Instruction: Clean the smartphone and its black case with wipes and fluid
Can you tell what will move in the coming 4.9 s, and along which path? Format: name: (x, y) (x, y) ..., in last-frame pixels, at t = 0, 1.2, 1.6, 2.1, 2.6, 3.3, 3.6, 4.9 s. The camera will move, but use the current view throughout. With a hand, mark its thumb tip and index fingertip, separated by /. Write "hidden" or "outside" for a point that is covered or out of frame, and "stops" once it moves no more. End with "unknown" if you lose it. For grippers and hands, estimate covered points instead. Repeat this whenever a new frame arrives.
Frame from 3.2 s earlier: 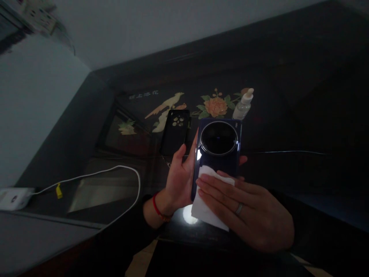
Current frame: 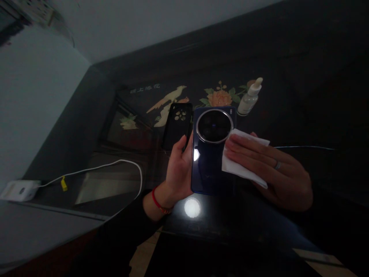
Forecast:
blue smartphone: (213, 149) (213, 150) (213, 150) (213, 149) (223, 178) (212, 149) (204, 145) (216, 163)
folded white wipe: (244, 157) (243, 161) (241, 161) (232, 164) (224, 153) (215, 200) (228, 195) (255, 153)
left hand: (188, 137)/(208, 125) (188, 137)/(208, 125) (189, 136)/(208, 125) (193, 140)/(212, 128) (199, 143)/(226, 142) (181, 131)/(219, 128) (172, 127)/(212, 119) (185, 138)/(216, 132)
right hand: (244, 174)/(228, 153) (242, 179)/(227, 156) (241, 180)/(225, 156) (234, 178)/(215, 163) (228, 167)/(211, 152) (225, 211)/(199, 199) (234, 201)/(212, 196) (249, 176)/(237, 150)

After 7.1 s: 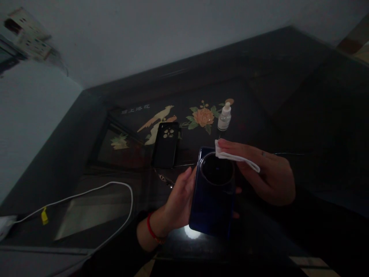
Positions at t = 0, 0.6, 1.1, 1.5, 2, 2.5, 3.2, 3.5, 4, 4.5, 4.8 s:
blue smartphone: (213, 190) (211, 188) (209, 186) (204, 180) (208, 186) (207, 188) (210, 187) (213, 194) (204, 181) (205, 184) (206, 185)
folded white wipe: (234, 155) (223, 163) (215, 175) (233, 158) (240, 154) (243, 149) (238, 151) (220, 162) (228, 169) (244, 146) (243, 146)
right hand: (237, 162)/(220, 150) (225, 180)/(208, 164) (222, 191)/(204, 177) (234, 178)/(220, 161) (240, 172)/(227, 150) (242, 167)/(226, 147) (235, 170)/(223, 150) (223, 179)/(205, 164) (230, 192)/(213, 172) (243, 165)/(230, 144) (242, 164)/(228, 145)

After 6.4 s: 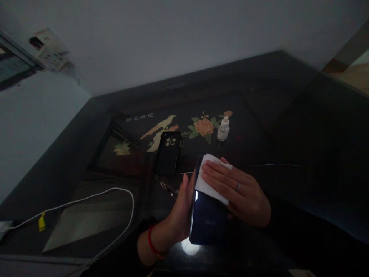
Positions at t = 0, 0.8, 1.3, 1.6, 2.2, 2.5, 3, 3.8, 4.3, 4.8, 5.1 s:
blue smartphone: (210, 204) (191, 185) (189, 191) (191, 193) (197, 190) (203, 161) (202, 182) (210, 169) (207, 169) (203, 167) (202, 168)
black phone case: (168, 152) (168, 152) (168, 152) (168, 152) (168, 152) (168, 152) (170, 153) (188, 160) (187, 160) (193, 168) (191, 170)
folded white wipe: (213, 178) (232, 147) (243, 157) (245, 151) (255, 153) stops
left hand: (187, 171)/(208, 166) (172, 162)/(201, 159) (174, 164)/(201, 162) (179, 166)/(199, 163) (201, 168)/(189, 138) (196, 159)/(172, 132) (161, 148)/(157, 143) (193, 167)/(194, 154) (194, 166)/(196, 155) (202, 172)/(197, 155) (204, 171)/(197, 155)
right hand: (217, 198)/(201, 178) (236, 157)/(222, 148) (262, 161)/(238, 160) (262, 159)/(244, 151) (213, 191)/(211, 160) (212, 174)/(210, 165) (207, 176)/(204, 172) (215, 170)/(213, 164) (213, 171)/(211, 166) (211, 174)/(213, 161) (209, 175)/(212, 151)

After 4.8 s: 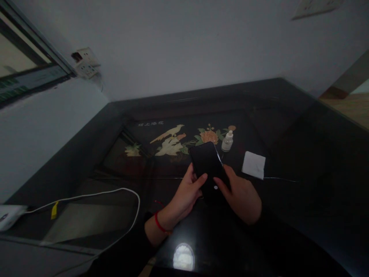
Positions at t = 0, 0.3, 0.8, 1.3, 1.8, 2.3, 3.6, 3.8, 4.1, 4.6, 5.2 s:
blue smartphone: (209, 171) (210, 171) (201, 165) (203, 163) (227, 186) (229, 187) (210, 171) (211, 169) (211, 164) stops
black phone case: (199, 172) (198, 173) (189, 167) (192, 165) (210, 184) (212, 185) (207, 170) (207, 169) (210, 164) stops
folded white wipe: (254, 165) (254, 165) (254, 165) (254, 165) (254, 165) (254, 165) (254, 165) (254, 165) (255, 165) (241, 163) (230, 167)
left hand: (209, 174)/(204, 160) (210, 173)/(204, 160) (200, 166)/(194, 154) (202, 167)/(195, 154) (222, 190)/(218, 169) (224, 192)/(222, 170) (208, 166)/(199, 153) (207, 163)/(197, 149) (210, 179)/(198, 150) (212, 194)/(202, 159) (212, 188)/(200, 157)
right hand: (215, 178)/(217, 167) (214, 178)/(217, 158) (215, 189)/(207, 184) (212, 188)/(213, 188) (235, 161)/(224, 159) (233, 163)/(227, 163) (215, 165)/(216, 158) (213, 164)/(214, 157) (251, 157)/(248, 149) (239, 174)/(229, 162) (233, 147)/(233, 140)

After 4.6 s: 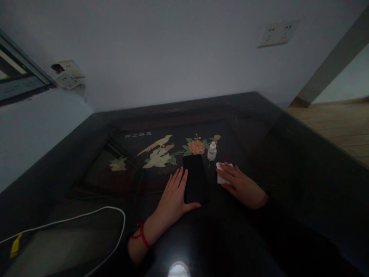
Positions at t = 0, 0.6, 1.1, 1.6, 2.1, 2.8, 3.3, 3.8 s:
folded white wipe: (224, 172) (212, 179) stops
left hand: (199, 206)/(189, 170) (198, 200)/(187, 168) (197, 198)/(186, 168) (194, 194)/(184, 167) (155, 165)/(154, 161) (170, 168)/(171, 160) (185, 181)/(174, 159) (178, 178)/(171, 161)
right hand: (224, 183)/(215, 172) (217, 157)/(217, 151) (210, 158)/(211, 152) (221, 156)/(225, 145) (236, 150)/(235, 147) (211, 174)/(210, 169) (206, 180)/(205, 175) (210, 179)/(208, 169)

